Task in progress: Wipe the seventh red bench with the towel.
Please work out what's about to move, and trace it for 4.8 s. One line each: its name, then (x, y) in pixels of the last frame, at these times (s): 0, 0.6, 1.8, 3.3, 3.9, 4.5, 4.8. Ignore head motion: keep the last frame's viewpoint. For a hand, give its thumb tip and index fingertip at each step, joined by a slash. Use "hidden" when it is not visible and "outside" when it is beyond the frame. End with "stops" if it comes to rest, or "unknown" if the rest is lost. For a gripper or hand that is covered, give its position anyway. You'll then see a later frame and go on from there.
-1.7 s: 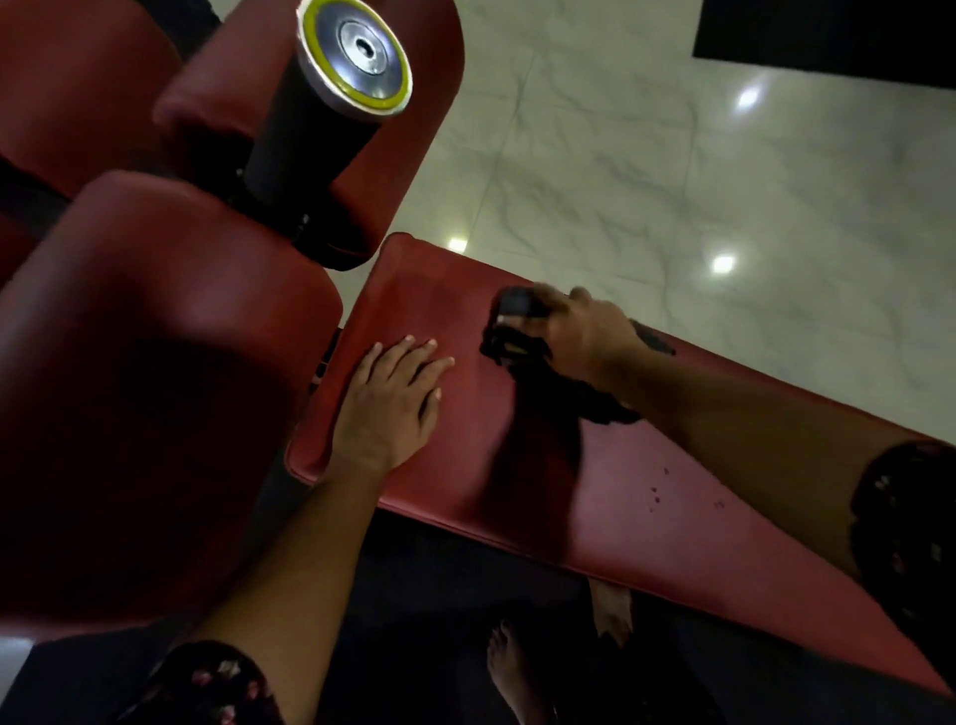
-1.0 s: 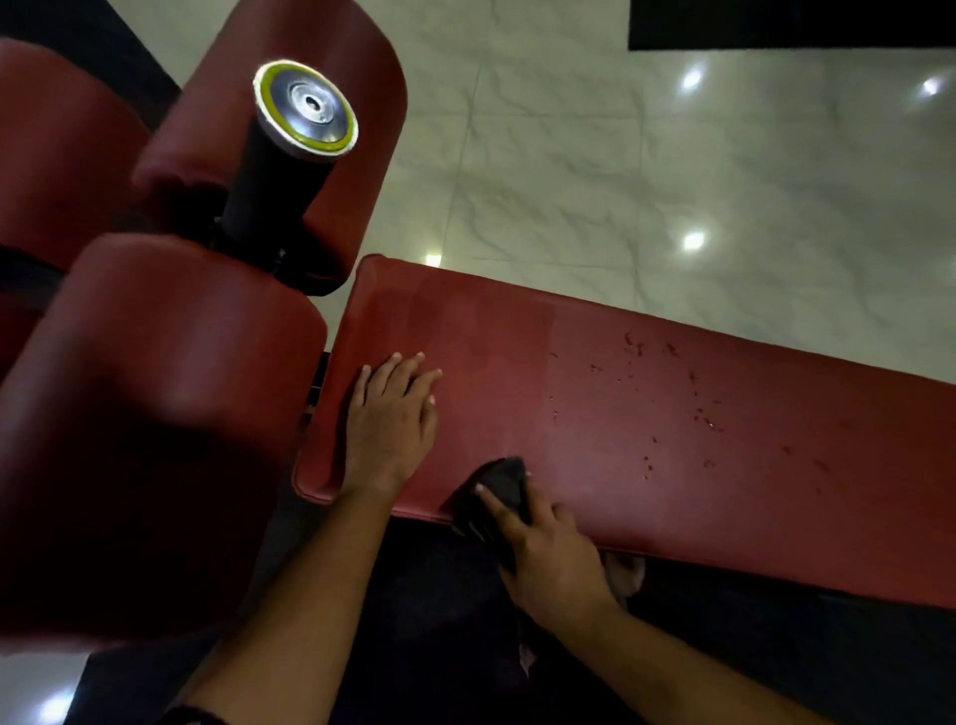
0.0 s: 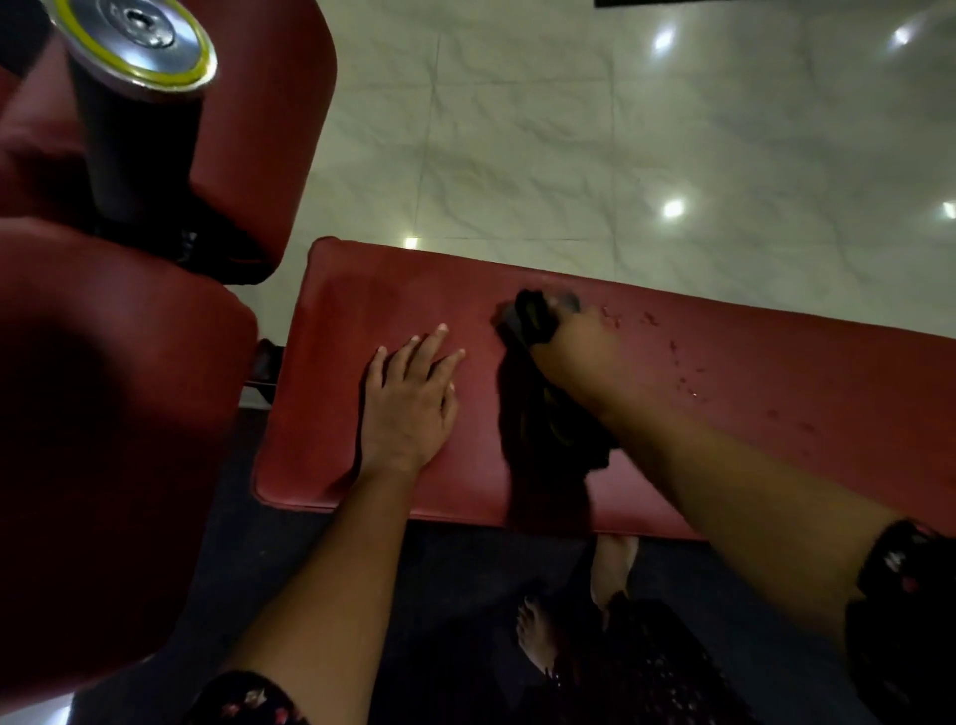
dark grey towel with yellow stripe: (545, 381) (568, 424) (623, 527) (699, 513) (708, 315) (770, 527) (750, 371)
left hand: (443, 384)/(452, 351) (522, 369)/(522, 332) (584, 382)/(595, 347) (646, 360)/(642, 327) (657, 366)/(654, 325) (697, 370)/(682, 334) (693, 374)/(678, 339)
right hand: (536, 340)/(538, 305) (584, 435)/(563, 388) (630, 626)/(623, 523) (740, 596)/(700, 478) (722, 310)/(707, 270) (803, 636)/(767, 504) (775, 380)/(755, 334)

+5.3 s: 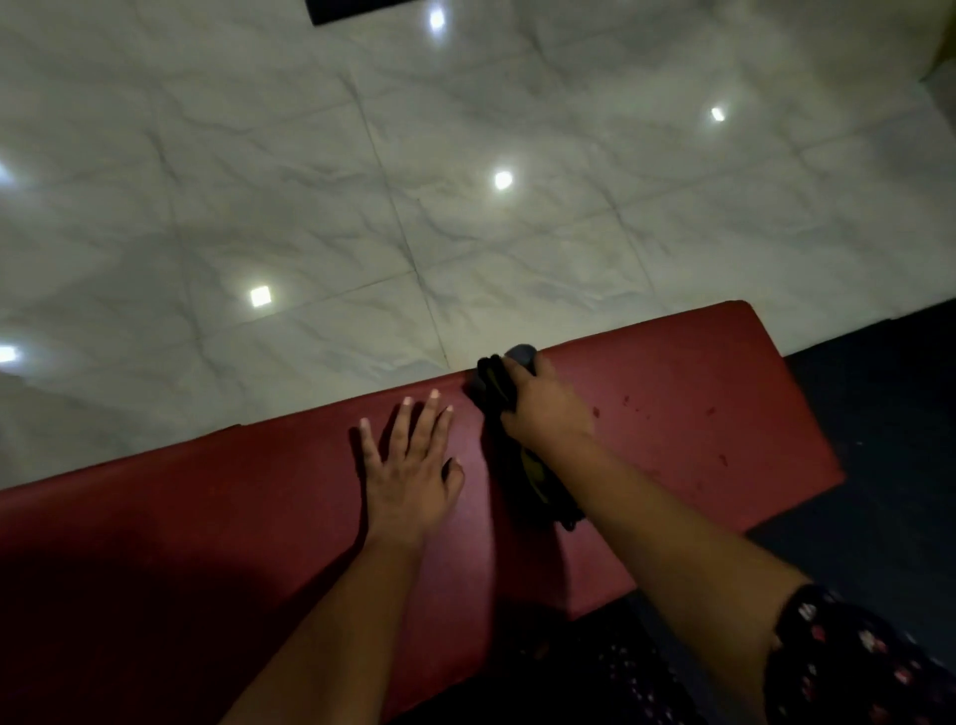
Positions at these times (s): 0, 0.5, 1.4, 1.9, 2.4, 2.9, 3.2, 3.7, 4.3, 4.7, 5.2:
dark grey towel with yellow stripe: (511, 425) (613, 574) (520, 391) (628, 557) (588, 460) (544, 363) (600, 415) (673, 526) (618, 367) (710, 512) (683, 423)
left hand: (452, 457)/(440, 406) (495, 433)/(482, 394) (488, 436)/(463, 396) (504, 452)/(492, 409) (513, 439)/(492, 396) (514, 438)/(501, 392) (525, 433)/(516, 394) (564, 410)/(543, 376) (552, 418)/(538, 380) (615, 418)/(604, 373) (625, 428)/(612, 378)
right hand: (508, 415)/(506, 357) (613, 645)/(621, 531) (534, 374)/(517, 330) (640, 592)/(639, 515) (607, 475)/(586, 423) (556, 350)/(546, 312) (629, 445)/(606, 387) (695, 625)/(674, 511) (638, 371)/(617, 321) (725, 574)/(715, 474) (698, 441)/(678, 389)

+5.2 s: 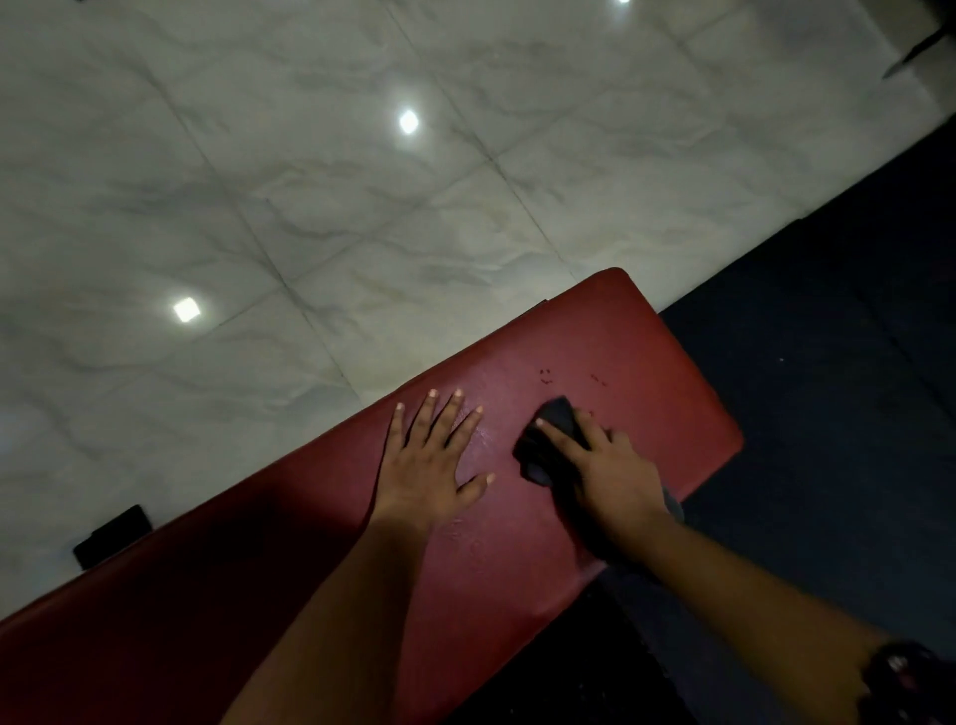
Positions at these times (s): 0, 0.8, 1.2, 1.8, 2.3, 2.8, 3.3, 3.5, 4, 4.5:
dark grey towel with yellow stripe: (550, 448) (608, 475) (630, 483) (564, 344) (681, 480) (625, 374) (636, 349) (687, 418) (702, 413) (612, 281)
left hand: (487, 470)/(470, 409) (527, 482)/(515, 389) (543, 465)/(535, 370) (543, 466)/(532, 376) (579, 417)/(565, 353) (586, 398)/(555, 345) (585, 363)/(575, 311) (603, 363)/(614, 322) (609, 363)/(608, 320) (608, 361)/(605, 319)
right hand: (568, 465)/(538, 410) (626, 505)/(610, 440) (643, 497)/(633, 436) (580, 341)/(564, 297) (680, 506)/(690, 446) (643, 397)/(621, 350) (641, 324)/(629, 278) (693, 447)/(684, 385) (706, 407)/(699, 357) (624, 275)/(603, 242)

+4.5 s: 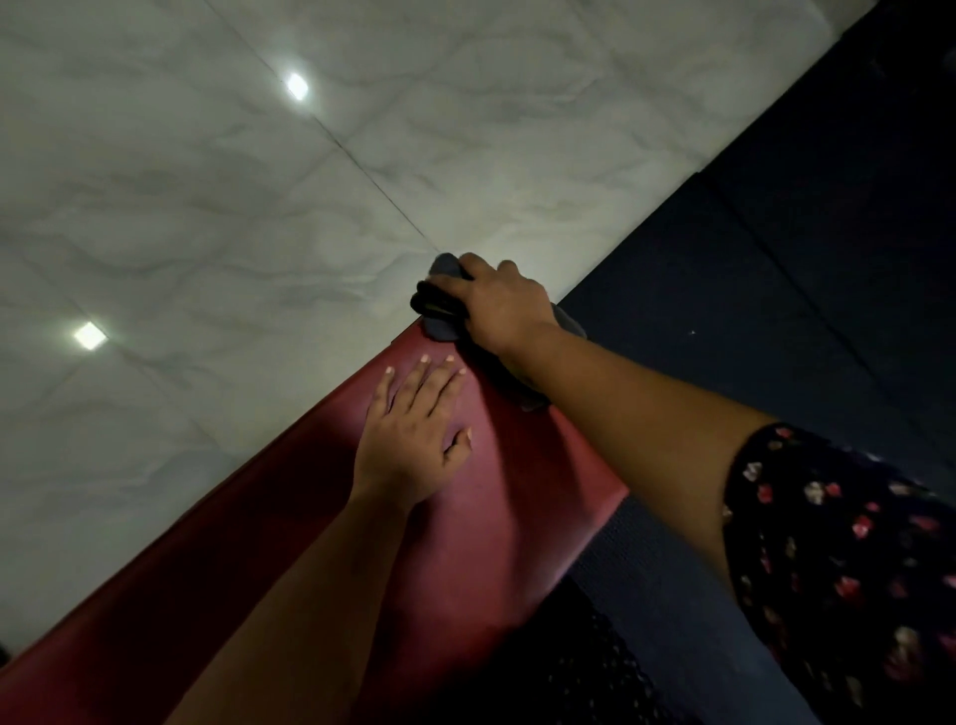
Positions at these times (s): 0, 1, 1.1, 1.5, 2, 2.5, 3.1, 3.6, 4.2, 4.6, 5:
dark grey towel with yellow stripe: (454, 317) (526, 373) (552, 397) (568, 408) (640, 504) (543, 612) (485, 697) outside outside outside outside
left hand: (459, 422)/(450, 368) (507, 422)/(488, 361) (508, 423)/(489, 362) (522, 446)/(506, 389) (543, 489)/(544, 427) (508, 587)/(515, 520) (469, 662)/(471, 587) outside/(386, 683) outside outside outside
right hand: (467, 308)/(436, 269) (518, 334)/(497, 284) (553, 367)/(531, 318) (563, 371)/(539, 326) (634, 468)/(629, 417) (585, 562)/(615, 534) (513, 654)/(539, 606) outside/(496, 670) outside outside outside

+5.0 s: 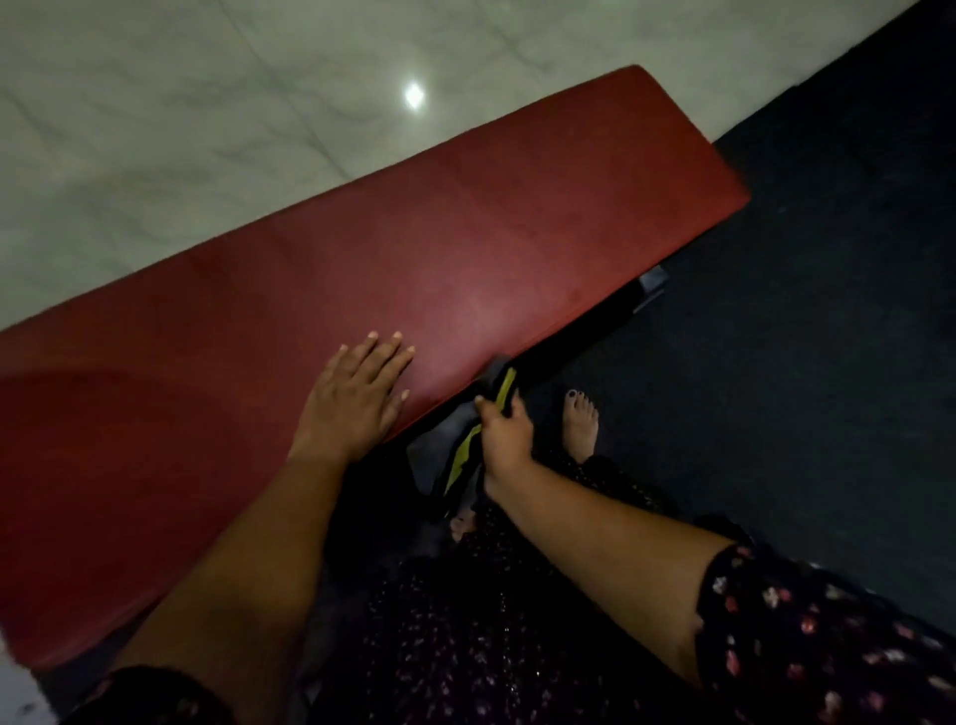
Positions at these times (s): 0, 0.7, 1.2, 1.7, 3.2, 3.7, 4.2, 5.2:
dark grey towel with yellow stripe: (460, 445) (365, 555) (315, 618) (293, 633) outside outside outside (70, 329)
left hand: (396, 390)/(399, 355) (322, 457)/(315, 401) (189, 541)/(152, 495) (120, 606)/(16, 594) (157, 508)/(109, 574) unknown
right hand: (475, 403)/(494, 383) (361, 504)/(389, 460) (289, 562)/(313, 521) (255, 591)/(268, 548) (6, 453)/outside unknown

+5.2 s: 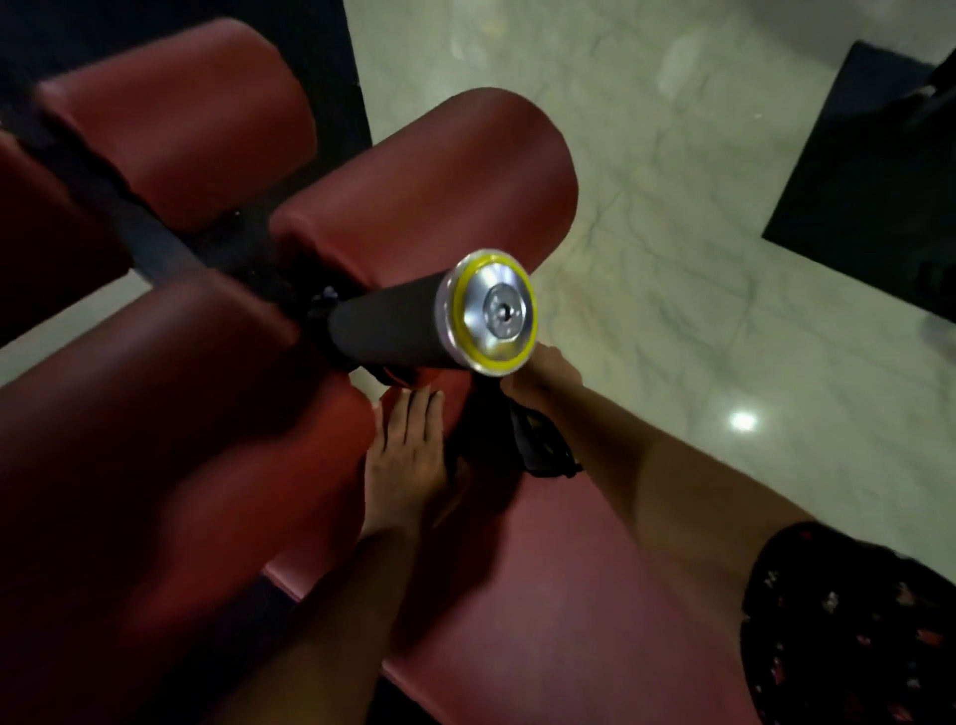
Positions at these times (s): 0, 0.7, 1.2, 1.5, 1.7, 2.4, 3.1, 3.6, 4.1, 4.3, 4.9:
dark grey towel with yellow stripe: (535, 433) (560, 451) (609, 492) (675, 500) (649, 500) (735, 605) (772, 625) (839, 659) (916, 711) outside outside
left hand: (461, 461)/(424, 412) (491, 438)/(469, 369) (487, 439)/(470, 372) (536, 450)/(524, 396) (556, 455)/(540, 408) (680, 540)/(643, 469) (751, 617)/(702, 538) (816, 701)/(771, 616) outside/(805, 639) outside/(827, 664) outside
right hand: (514, 366)/(509, 334) (561, 406)/(528, 365) (610, 447)/(580, 412) (601, 450)/(588, 406) (662, 498)/(639, 458) (731, 548)/(724, 539) (768, 591)/(749, 558) (831, 647)/(808, 601) outside/(896, 685) outside/(952, 718) outside

